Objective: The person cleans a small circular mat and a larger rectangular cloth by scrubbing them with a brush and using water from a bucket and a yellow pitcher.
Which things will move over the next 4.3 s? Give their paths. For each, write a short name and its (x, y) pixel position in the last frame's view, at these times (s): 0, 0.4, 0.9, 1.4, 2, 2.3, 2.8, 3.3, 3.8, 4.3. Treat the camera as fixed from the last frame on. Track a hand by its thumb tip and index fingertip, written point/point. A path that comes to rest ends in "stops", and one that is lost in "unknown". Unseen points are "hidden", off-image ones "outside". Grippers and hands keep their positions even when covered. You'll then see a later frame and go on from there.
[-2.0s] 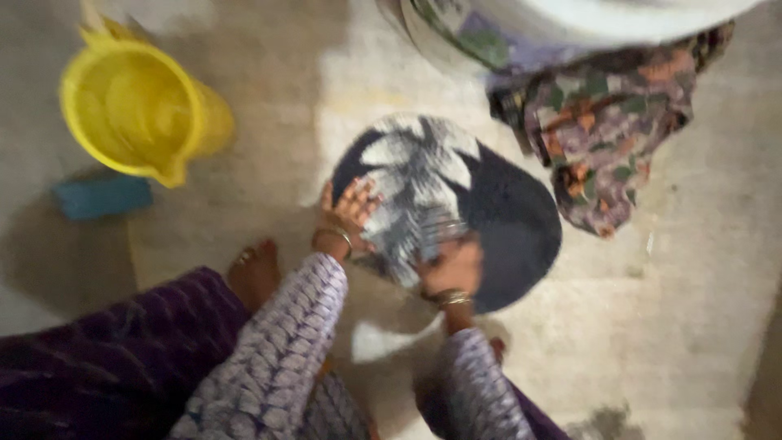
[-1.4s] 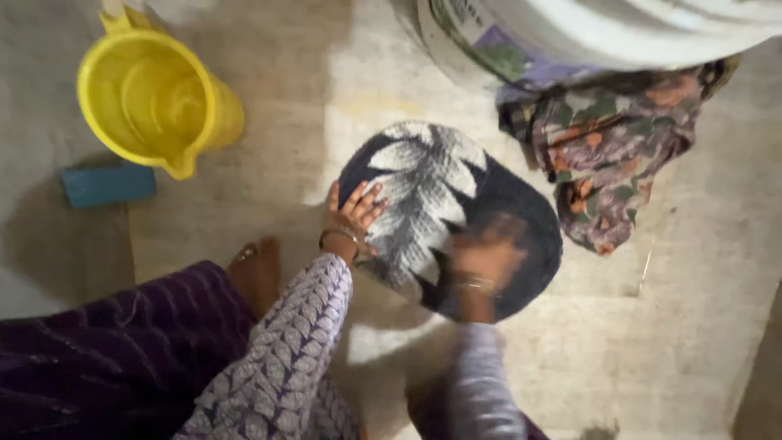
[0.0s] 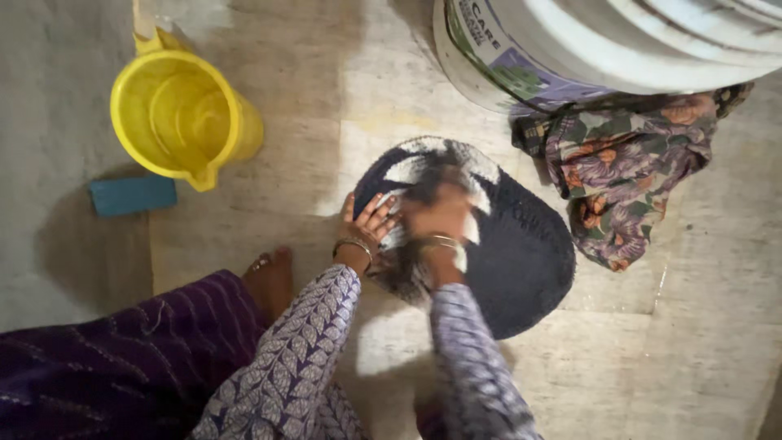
black scrub brush with pink bristles: (437, 181) (432, 172) (408, 195) (429, 182) (445, 199) (489, 208) (473, 226) (426, 195) (496, 190) (432, 167)
right hand: (420, 206)/(461, 175) (429, 188)/(478, 164) (414, 225)/(438, 178) (431, 215)/(477, 192) (436, 228)/(473, 199) (465, 229)/(512, 209) (451, 234)/(512, 232) (428, 229)/(459, 178) (472, 217)/(517, 186) (419, 205)/(460, 173)

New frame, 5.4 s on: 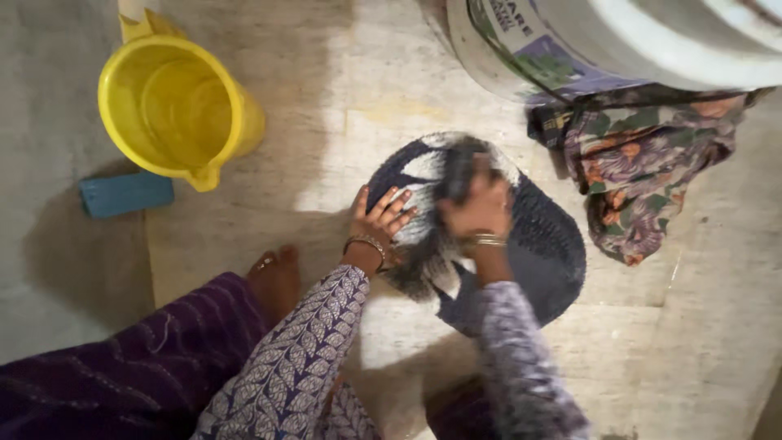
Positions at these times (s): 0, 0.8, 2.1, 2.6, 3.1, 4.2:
dark oval mat with white leaf pattern: (475, 233) (462, 255) (490, 232) (502, 249) stops
black scrub brush with pink bristles: (462, 171) (482, 279) (468, 283) (450, 294) (475, 296) hidden
yellow plastic pitcher: (177, 109) (177, 109) (177, 109) (177, 109) (404, 200) (748, 358)
left hand: (399, 264)/(413, 209) (385, 277)/(388, 242) (397, 298)/(432, 232) (391, 218)/(393, 173) (391, 173)/(368, 151) (700, 252)/outside
right hand: (450, 198)/(506, 160) (448, 291)/(500, 265) (446, 309)/(476, 273) (425, 314)/(475, 289) (483, 285)/(502, 271) (658, 355)/(675, 344)

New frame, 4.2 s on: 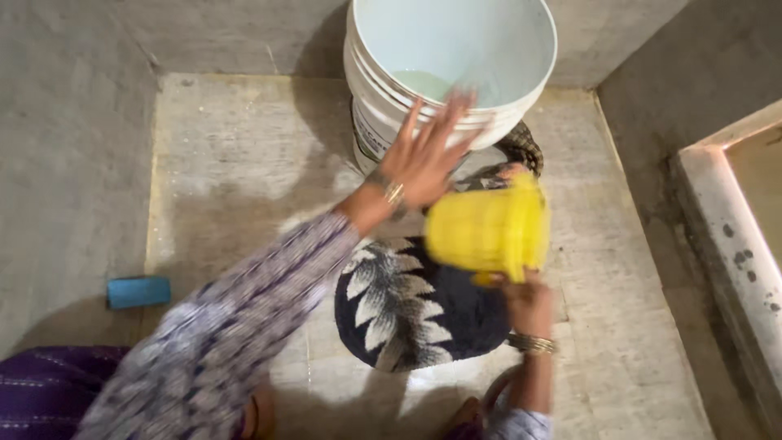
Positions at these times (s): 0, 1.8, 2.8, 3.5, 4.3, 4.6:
dark oval mat with white leaf pattern: (422, 303) (422, 303) (422, 303) (422, 303) (432, 282) (432, 276)
black scrub brush with pink bristles: hidden (520, 411) (520, 411) (520, 411) (395, 290) (486, 270)
yellow plastic pitcher: (489, 230) (596, 307) (427, 380) (286, 215) (269, 193) (269, 193)
left hand: (444, 193)/(473, 136) (434, 238)/(443, 222) (503, 371)/(467, 323) (286, 246)/(286, 235) (358, 312)/(357, 268) (364, 312)/(359, 267)
right hand: (497, 277)/(505, 268) (582, 301)/(533, 273) (533, 312)/(518, 283) (516, 276)/(515, 271) (396, 308)/(415, 287) (468, 273)/(474, 276)

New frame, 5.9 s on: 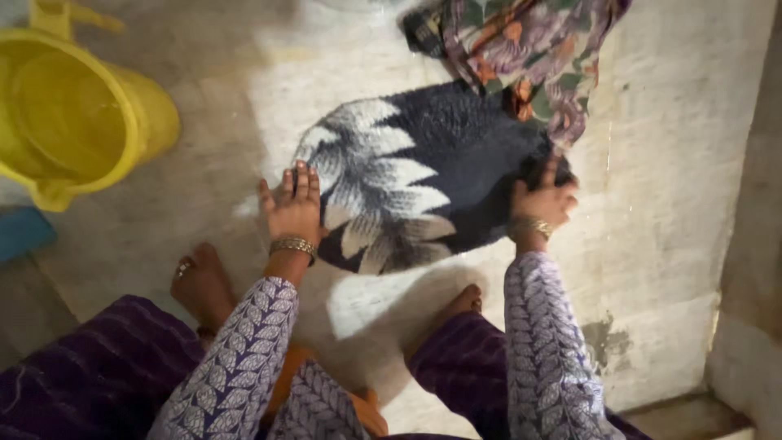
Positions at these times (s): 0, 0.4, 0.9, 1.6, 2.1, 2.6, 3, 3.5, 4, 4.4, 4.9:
dark oval mat with white leaf pattern: (430, 178) (421, 183) (416, 187) (420, 187) (421, 186) (412, 187) (415, 180) (413, 202) (411, 228) (412, 221) (414, 212)
black scrub brush with pink bristles: (545, 178) (477, 185) (521, 179) (369, 184) (357, 164) (465, 127) (367, 122) (337, 184) (398, 226) (497, 263) (471, 278)
left hand: (326, 229)/(312, 170) (326, 238)/(311, 183) (312, 204)/(310, 177) (315, 206)/(313, 177) (324, 232)/(316, 186) (316, 206)/(314, 180) (323, 236)/(312, 181) (326, 232)/(324, 185) (335, 194)/(342, 171) (321, 206)/(328, 169) (330, 188)/(328, 162)
right hand: (492, 183)/(509, 171) (444, 221)/(465, 183) (472, 186)/(481, 158) (364, 209)/(383, 170) (361, 192)/(374, 156) (428, 155)/(444, 123) (355, 156)/(376, 119) (327, 205)/(338, 158) (390, 231)/(419, 194) (481, 275)/(499, 237) (434, 290)/(460, 258)

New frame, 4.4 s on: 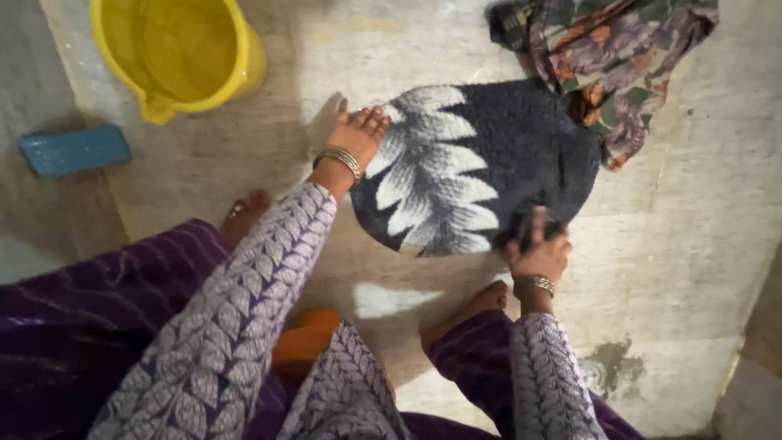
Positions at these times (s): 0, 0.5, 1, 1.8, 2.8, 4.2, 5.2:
dark oval mat with white leaf pattern: (475, 169) (484, 160) (483, 158) (480, 159) (482, 156) (474, 150) (479, 156)
black scrub brush with pink bristles: (534, 232) (507, 243) (574, 248) (417, 239) (399, 195) (548, 149) (401, 112)
left hand: (368, 149)/(381, 114) (380, 133)/(382, 107) (382, 134)/(384, 110) (381, 140)/(380, 113) (378, 136)/(379, 110) (376, 134)/(378, 108) (375, 141)/(375, 116)
right hand: (511, 245)/(538, 209) (465, 251)/(497, 223) (532, 246)/(565, 224) (406, 261)/(424, 221) (398, 211)/(415, 175) (519, 142)/(586, 152) (401, 127)/(421, 73)

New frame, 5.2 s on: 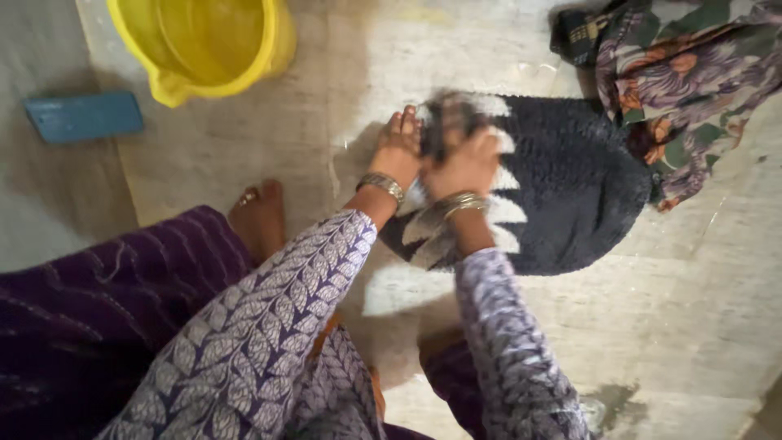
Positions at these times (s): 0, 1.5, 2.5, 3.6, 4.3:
black scrub brush with pink bristles: (450, 126) (495, 216) (394, 242) (408, 247) (432, 255)
left hand: (411, 147)/(417, 120) (417, 146)/(426, 120) (419, 139)/(416, 129) (404, 136)/(428, 136) (402, 155)/(414, 123)
right hand: (447, 141)/(481, 88) (466, 228)/(520, 206) (391, 278)/(363, 236) (413, 285)/(383, 245) (415, 283)/(435, 248)

